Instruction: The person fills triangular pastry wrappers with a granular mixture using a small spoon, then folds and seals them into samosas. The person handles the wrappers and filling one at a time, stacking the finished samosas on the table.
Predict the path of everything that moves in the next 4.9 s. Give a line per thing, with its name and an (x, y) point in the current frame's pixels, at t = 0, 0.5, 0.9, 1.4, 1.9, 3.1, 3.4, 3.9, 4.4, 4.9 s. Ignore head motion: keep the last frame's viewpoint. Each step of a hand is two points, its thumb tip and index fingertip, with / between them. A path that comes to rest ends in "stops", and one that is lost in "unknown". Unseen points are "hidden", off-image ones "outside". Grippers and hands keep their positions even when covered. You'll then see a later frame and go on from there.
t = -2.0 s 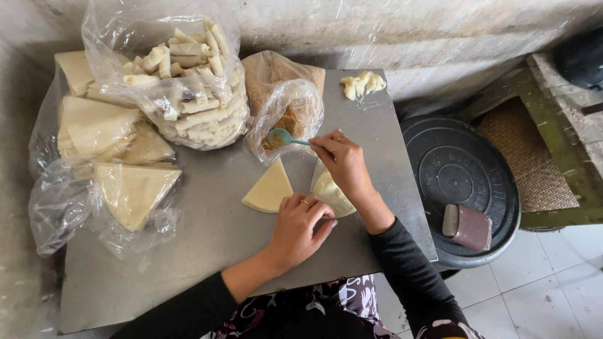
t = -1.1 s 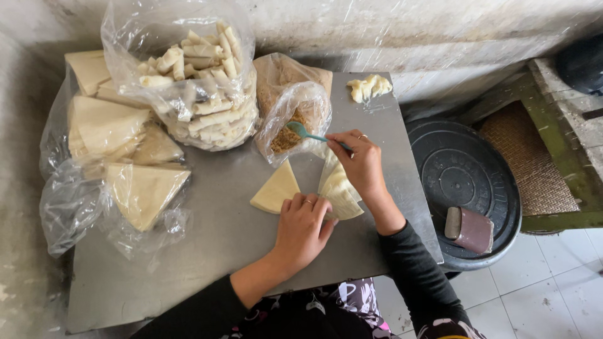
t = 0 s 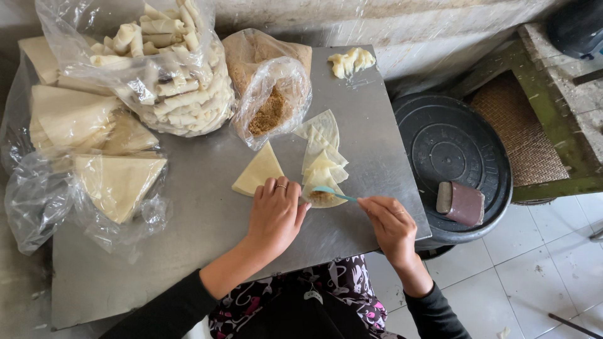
small turquoise plastic spoon: (344, 197) (282, 100) (176, 35) (189, 37) stops
left hand: (307, 205)/(295, 197) (309, 206)/(301, 201) (308, 207)/(301, 199) (305, 204)/(298, 199) (310, 209)/(304, 200) (308, 203)/(304, 193) (310, 208)/(309, 192) (309, 205)/(309, 200) (303, 199)/(310, 195) (300, 211)/(306, 203)
right hand: (365, 206)/(364, 198) (315, 113)/(314, 102) (202, 49)/(188, 17) (351, 160)/(355, 154) (338, 210)/(344, 192) (344, 198)/(350, 195) (343, 200)/(354, 184) (342, 198)/(349, 195) (325, 212)/(331, 195) (330, 211)/(330, 198)

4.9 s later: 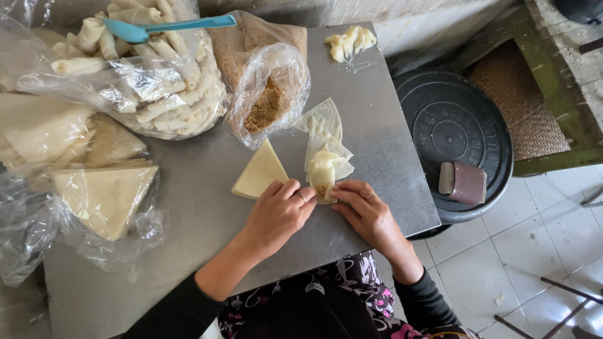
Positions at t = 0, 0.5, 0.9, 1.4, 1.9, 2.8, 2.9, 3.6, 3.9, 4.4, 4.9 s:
thin triangular pastry wrapper: (322, 185) (323, 184) (326, 182) (323, 177) (324, 182) (323, 181) (322, 181) (324, 177) (324, 177) (322, 177) (322, 202)
left hand: (303, 209)/(309, 200) (313, 205)/(315, 196) (318, 195)/(315, 191) (318, 191)/(307, 171) (316, 194)/(311, 177) (315, 186)/(306, 172) (314, 185)/(306, 171) (315, 183)/(309, 183) (315, 181)/(310, 179) (315, 182)/(312, 182) (311, 210)/(309, 201)
right hand: (335, 207)/(334, 194) (334, 210)/(332, 191) (333, 205)/(329, 192) (328, 187)/(339, 172) (334, 190)/(338, 182) (335, 189)/(341, 183) (334, 189)/(340, 183) (336, 186)/(340, 180) (334, 184)/(336, 179) (331, 187)/(328, 178) (334, 219)/(331, 211)

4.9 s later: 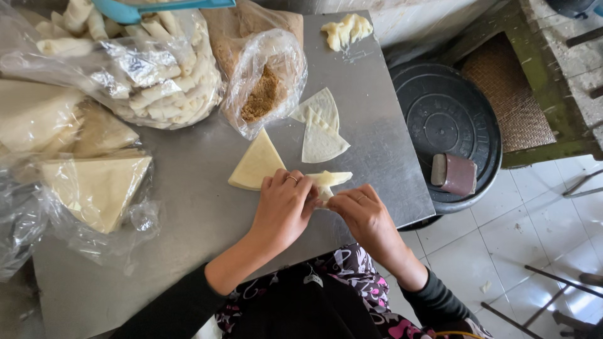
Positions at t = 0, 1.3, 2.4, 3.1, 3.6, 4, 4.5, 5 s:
thin triangular pastry wrapper: (323, 194) (324, 175) hidden hidden hidden hidden hidden hidden
thin triangular pastry wrapper: hidden hidden (238, 174) (264, 170) (289, 161) (305, 164) (300, 173) (286, 181)
small stack of triangular pastry wrappers: (258, 164) (280, 164) (262, 171) (265, 172) (256, 169) stops
left hand: (313, 202)/(310, 193) (285, 143)/(286, 130) (267, 133)/(258, 122) (271, 136)/(266, 127) (298, 153)/(291, 138) (315, 182)/(305, 166) (303, 182)/(297, 163) (266, 164)/(239, 147)
right hand: (336, 211)/(332, 202) (332, 181)/(324, 156) (287, 184)/(285, 172) (306, 149)/(310, 144) (332, 134)/(342, 114) (326, 139)/(328, 123) (312, 127)/(312, 114) (292, 123)/(287, 113)

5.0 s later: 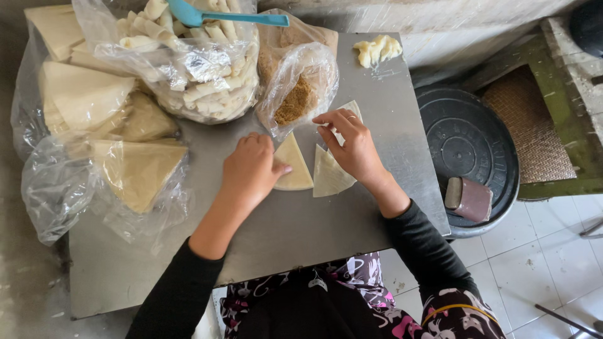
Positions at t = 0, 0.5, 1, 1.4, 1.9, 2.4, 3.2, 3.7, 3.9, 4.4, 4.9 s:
small turquoise plastic spoon: (227, 16) (227, 16) (227, 16) (227, 16) (227, 16) (227, 16) (227, 16) (227, 16) (227, 16) (227, 16) (335, 58)
small stack of triangular pastry wrappers: (287, 167) (283, 158) (290, 154) (287, 156) (291, 157) (289, 159) (283, 160) (260, 169) (261, 171) (253, 166) (256, 169)
left hand: (291, 166)/(268, 148) (288, 145)/(281, 136) (284, 167)/(283, 131) (301, 180)/(289, 127) (288, 172)/(288, 128) (292, 174)/(289, 130) (300, 184)/(291, 131) (251, 162)/(231, 143) (269, 151)/(249, 137) (316, 173)/(296, 168) (331, 194)/(314, 176)
right hand: (321, 129)/(317, 119) (293, 183)/(293, 158) (307, 162)/(300, 154) (306, 167)/(300, 161) (306, 168)/(305, 152) (309, 162)/(303, 157) (306, 169)/(298, 164) (334, 98)/(338, 85) (322, 93)/(323, 81) (288, 69)/(297, 12) (403, 67)/(391, 68)

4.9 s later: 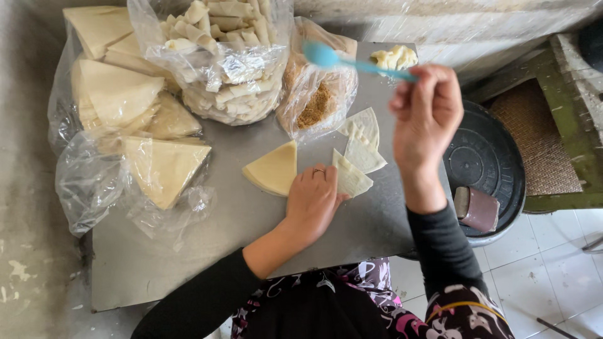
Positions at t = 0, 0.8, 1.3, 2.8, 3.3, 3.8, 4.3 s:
small turquoise plastic spoon: (363, 66) (346, 113) (354, 112) (360, 113) (378, 189) (372, 199) (372, 203)
left hand: (346, 198)/(331, 179) (340, 196)/(330, 188) (336, 193)/(330, 181) (330, 192)/(332, 173) (344, 199)/(327, 173) (339, 196)/(327, 174) (339, 202)/(328, 174)
right hand: (428, 76)/(416, 77) (371, 121)/(366, 114) (379, 122)/(375, 117) (389, 125)/(386, 120) (411, 200)/(408, 198) (410, 212)/(405, 214) (412, 220)/(403, 222)

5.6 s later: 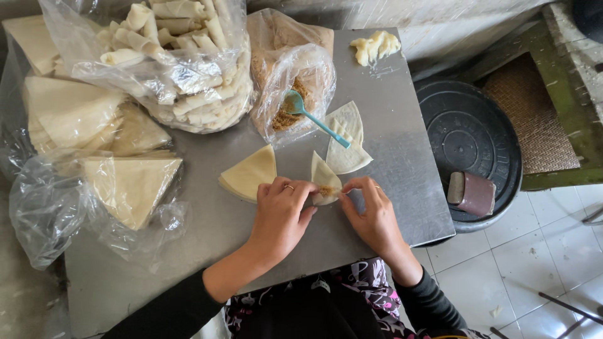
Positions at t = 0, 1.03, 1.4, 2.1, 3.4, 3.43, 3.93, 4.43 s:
thin triangular pastry wrapper: (325, 182) (321, 174) (320, 174) (321, 174) (322, 189) (323, 187) (312, 172) hidden
left hand: (313, 210)/(316, 191) (312, 190)/(312, 185) (312, 188)/(312, 183) (312, 183)/(305, 183) (313, 188)/(307, 169) (315, 188)/(308, 168) (327, 329)/(352, 312) (339, 320)/(352, 321)
right hand: (341, 197)/(348, 186) (333, 184)/(335, 165) (332, 183)/(336, 171) (336, 180)/(342, 175) (353, 210)/(329, 181) (351, 204)/(327, 174) (323, 174)/(316, 159) unknown

